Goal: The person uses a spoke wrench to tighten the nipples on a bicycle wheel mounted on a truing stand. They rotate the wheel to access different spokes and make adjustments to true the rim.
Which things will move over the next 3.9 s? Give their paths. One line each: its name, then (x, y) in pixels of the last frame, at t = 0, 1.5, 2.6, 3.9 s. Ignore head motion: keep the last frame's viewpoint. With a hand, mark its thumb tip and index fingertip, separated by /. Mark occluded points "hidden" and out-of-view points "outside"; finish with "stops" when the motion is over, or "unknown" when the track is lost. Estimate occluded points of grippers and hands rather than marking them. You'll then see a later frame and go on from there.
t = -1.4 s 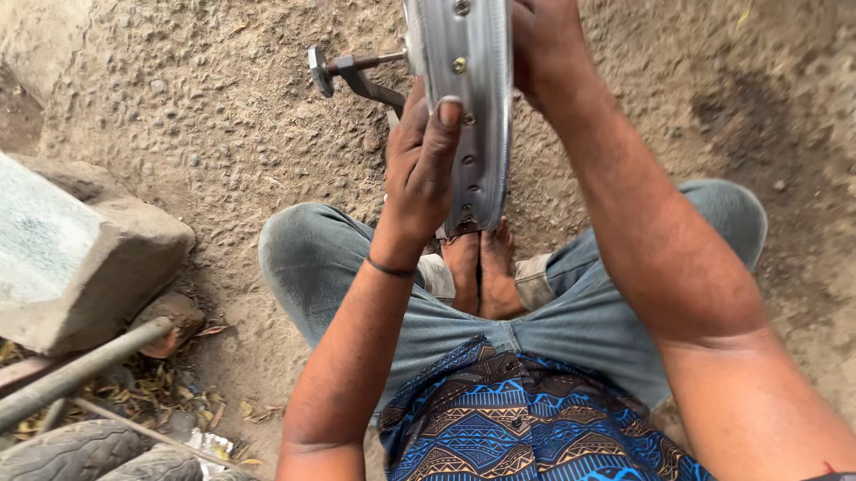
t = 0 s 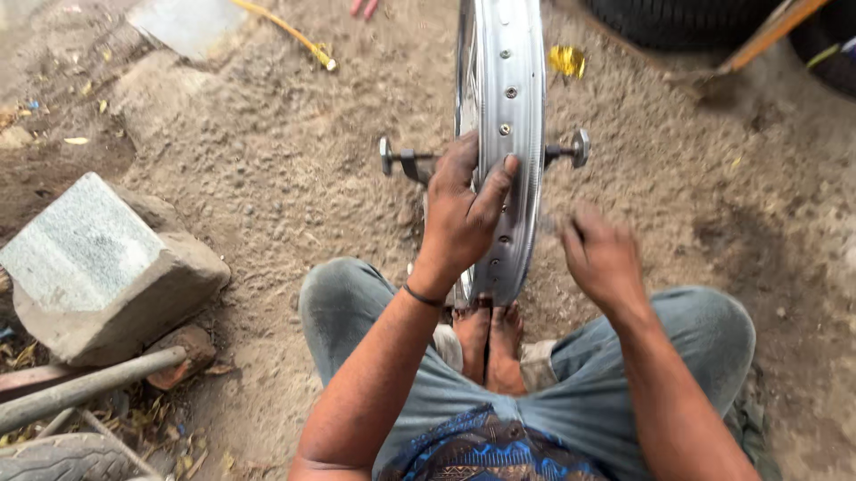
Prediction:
silver spoked wheel: (502, 140) (530, 189) (530, 189) (516, 190)
small metal spoke wrench: (554, 224) (598, 258) (590, 257) (580, 257)
left hand: (507, 165)/(491, 136) (445, 247)/(440, 231) (446, 270)/(451, 271) (486, 287)/(475, 263)
right hand: (560, 222)/(567, 237) (607, 269)/(602, 274) (600, 267)/(597, 270) (593, 267)/(589, 271)

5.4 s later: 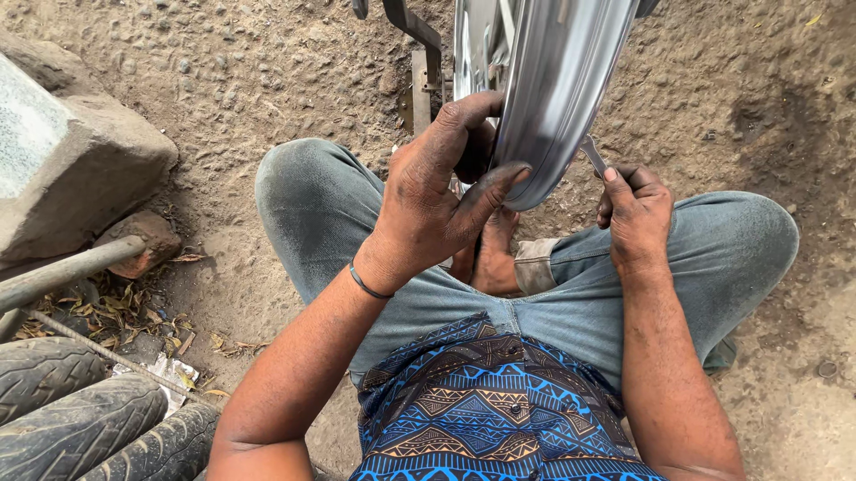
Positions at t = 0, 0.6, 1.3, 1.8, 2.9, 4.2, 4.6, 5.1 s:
silver spoked wheel: (542, 73) (540, 75) (542, 78) (537, 75) (535, 49) (515, 24) (522, 26) (527, 34)
small metal spoke wrench: (595, 159) (593, 158) (593, 158) (589, 158) (581, 182) (586, 96) (573, 114) (567, 112)
left hand: (524, 172)/(498, 104) (523, 181)/(503, 114) (521, 189)/(506, 127) (521, 160)/(500, 135) (482, 198)/(479, 186) (529, 107)/(510, 82) (538, 92)/(495, 23) (544, 101)/(512, 32)
right hand: (609, 171)/(603, 176) (607, 171)/(602, 175) (607, 171)/(601, 175) (604, 173)/(599, 175) (586, 195)/(586, 186) (545, 110)/(554, 85) (553, 47)/(548, 26) (540, 58)/(546, 24)

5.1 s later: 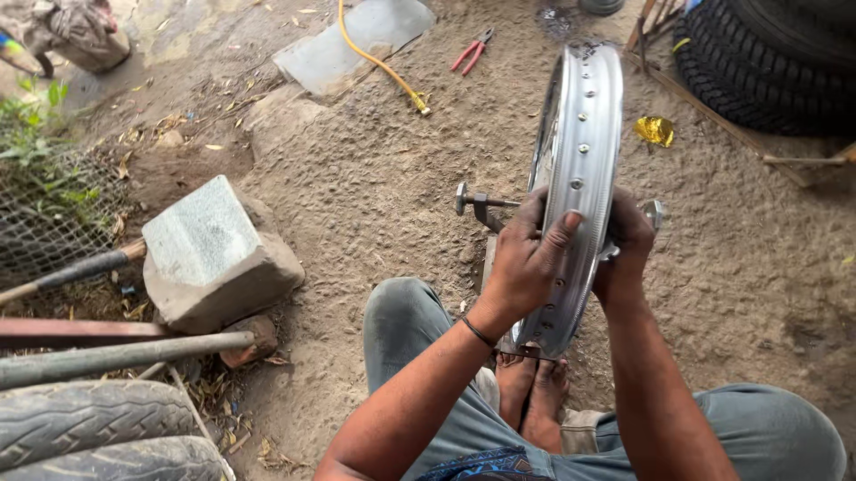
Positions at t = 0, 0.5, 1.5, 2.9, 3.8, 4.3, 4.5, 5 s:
small metal spoke wrench: (607, 250) (602, 263) (656, 247) (661, 234) (653, 252) (649, 252) (658, 244) (636, 320)
left hand: (574, 217)/(564, 189) (571, 220)/(559, 192) (585, 255)/(573, 223) (579, 259)/(574, 243) (582, 261)/(572, 247) (578, 267)/(575, 246) (584, 268)/(578, 262) (610, 218)/(572, 145)
right hand: (588, 213)/(592, 195) (586, 212)/(583, 210) (637, 258)/(635, 241) (660, 255)/(659, 232) (636, 273)/(634, 255) (631, 275)/(634, 265) (643, 264)/(659, 252) (645, 322)/(645, 337)

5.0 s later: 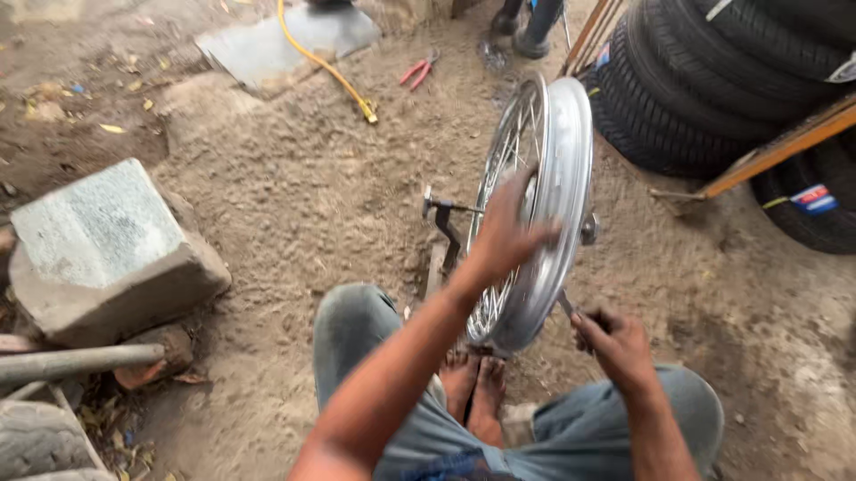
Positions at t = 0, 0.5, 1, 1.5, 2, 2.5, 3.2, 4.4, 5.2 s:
silver spoked wheel: (535, 211) (547, 186) (549, 220) (549, 220) (549, 220) (549, 220) (549, 220) (538, 214) (596, 221)
small metal spoke wrench: (571, 314) (633, 355) (635, 322) (599, 304) (588, 307) (605, 294) (509, 311) (505, 315) (503, 318)
left hand: (566, 220)/(538, 151) (560, 239)/(550, 170) (434, 272)/(436, 257) (436, 298)/(435, 283) (439, 300)/(439, 285) (440, 300)/(445, 282) (437, 298)/(442, 283) (487, 332)/(484, 327) (559, 264)/(540, 208)
right hand: (579, 316)/(578, 329) (642, 357)/(634, 361) (642, 324)/(635, 329) (600, 310)/(601, 312) (590, 311)/(592, 313) (595, 304)/(597, 293) (499, 325)/(505, 324) (494, 331)/(502, 326) (496, 332)/(502, 329)

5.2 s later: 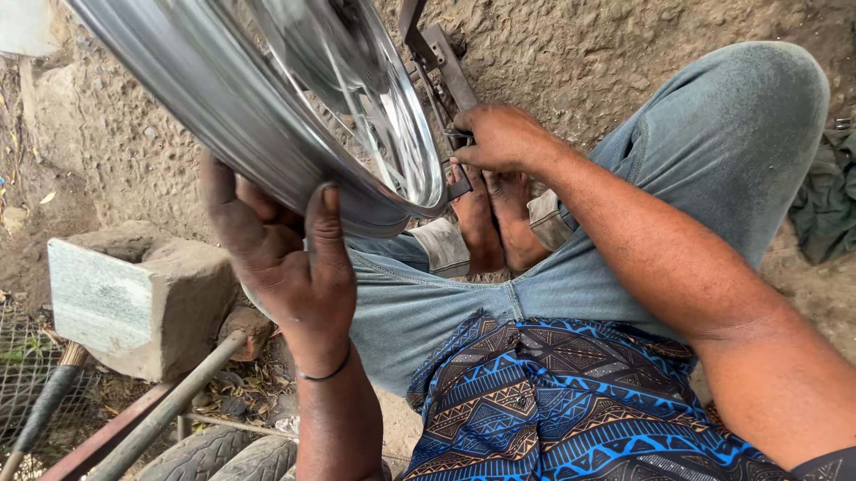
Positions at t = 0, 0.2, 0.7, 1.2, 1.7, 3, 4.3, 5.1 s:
silver spoked wheel: (288, 94) (285, 102) (285, 110) (280, 111) (282, 117) (221, 118) (90, 237) (120, 220)
small metal spoke wrench: (457, 136) (458, 138) (455, 139) (454, 139) (456, 140) (408, 183) (389, 177) (349, 118)
left hand: (325, 193)/(214, 158) (340, 198)/(236, 161) (337, 207)/(293, 191) (404, 238)/(390, 223) (406, 228)/(395, 218) (339, 218)/(323, 200) (266, 276)/(262, 267) (278, 265)/(276, 251)
right hand: (459, 162)/(468, 145) (457, 163)/(467, 145) (455, 166)/(463, 145) (456, 164)/(463, 144) (454, 165)/(462, 144) (405, 199)/(386, 175) (379, 173)/(406, 188) (341, 149)/(355, 124)

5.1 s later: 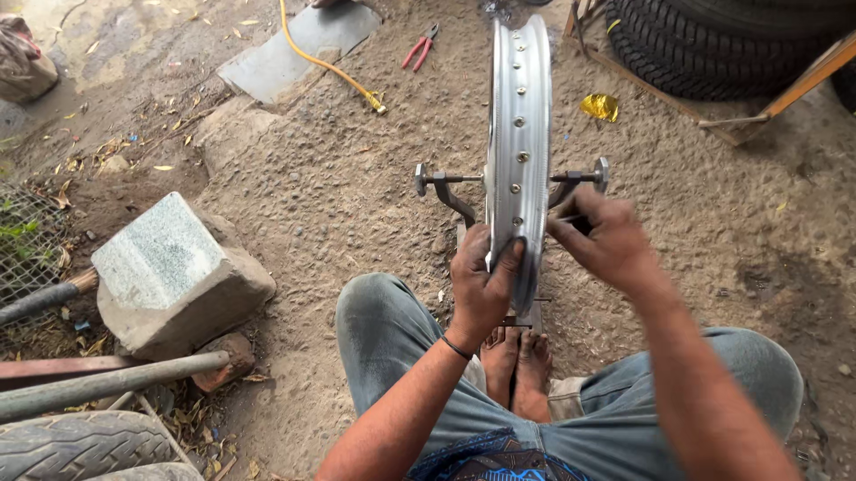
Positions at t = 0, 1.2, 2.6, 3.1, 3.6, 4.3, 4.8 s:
silver spoked wheel: (516, 167) (529, 169) (563, 235) stops
small metal spoke wrench: (568, 219) (572, 249) (646, 254) (617, 272) stops
left hand: (517, 245)/(514, 240) (531, 260)/(501, 222) (472, 286)/(475, 273) (486, 283)/(487, 270) (484, 294)/(489, 292) stops
right hand: (551, 229)/(564, 225) (562, 260)/(575, 251) (641, 259)/(638, 247) (594, 261)/(593, 257) (589, 256)/(590, 251) (601, 267)/(597, 265) (590, 262)/(594, 268)

